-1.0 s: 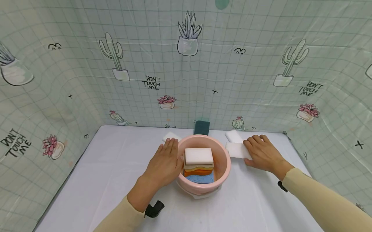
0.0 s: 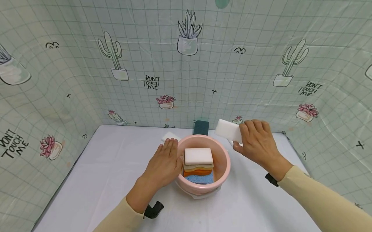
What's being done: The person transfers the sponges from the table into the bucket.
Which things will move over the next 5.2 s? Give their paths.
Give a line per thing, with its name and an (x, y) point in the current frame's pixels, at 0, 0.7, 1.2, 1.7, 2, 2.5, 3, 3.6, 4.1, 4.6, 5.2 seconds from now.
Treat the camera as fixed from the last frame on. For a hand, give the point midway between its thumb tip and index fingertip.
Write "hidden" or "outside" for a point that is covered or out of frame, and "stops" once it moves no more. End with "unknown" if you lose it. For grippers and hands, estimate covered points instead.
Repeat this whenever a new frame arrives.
white sponge: (230, 131) (205, 154) (201, 168) (195, 180) stops
white sponge: (235, 138) (235, 138) (235, 138) (235, 138) (235, 138) (235, 138) (235, 138) (232, 138) (239, 136) (236, 130) (214, 134)
right hand: (241, 134) (217, 155) (211, 163) (214, 160) (218, 155) (241, 135) (240, 139) (239, 142) (248, 142) (245, 136) (222, 137)

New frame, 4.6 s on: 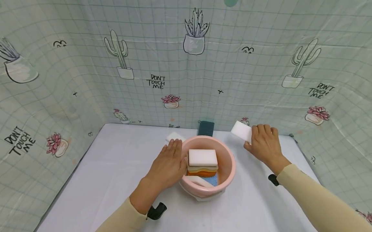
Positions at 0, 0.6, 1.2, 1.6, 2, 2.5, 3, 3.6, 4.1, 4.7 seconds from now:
white sponge: (243, 132) (220, 136) (204, 152) (204, 153) stops
dark teal scouring sponge: (206, 129) (206, 129) (206, 129) (206, 129) (206, 129) (206, 129) (206, 129) (203, 132) (210, 130) (228, 124)
right hand: (251, 138) (228, 138) (212, 151) (212, 151) (215, 149) (218, 146) (219, 120) (205, 129) (214, 126) (234, 124)

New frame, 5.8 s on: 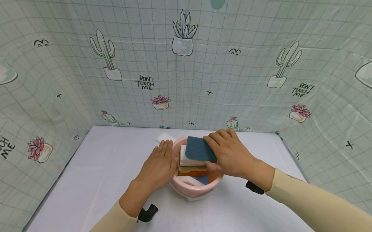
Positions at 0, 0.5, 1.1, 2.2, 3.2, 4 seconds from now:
dark teal scouring sponge: (201, 150) (194, 172) (195, 171) (194, 174) (197, 175) (197, 175)
right hand: (206, 149) (201, 171) (205, 171) (196, 170) (217, 152) (217, 154)

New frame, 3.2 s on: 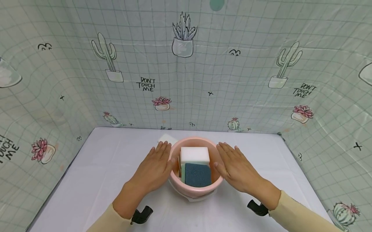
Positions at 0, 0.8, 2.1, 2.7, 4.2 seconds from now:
left hand: (173, 151) (158, 139) (167, 137) (161, 134) unknown

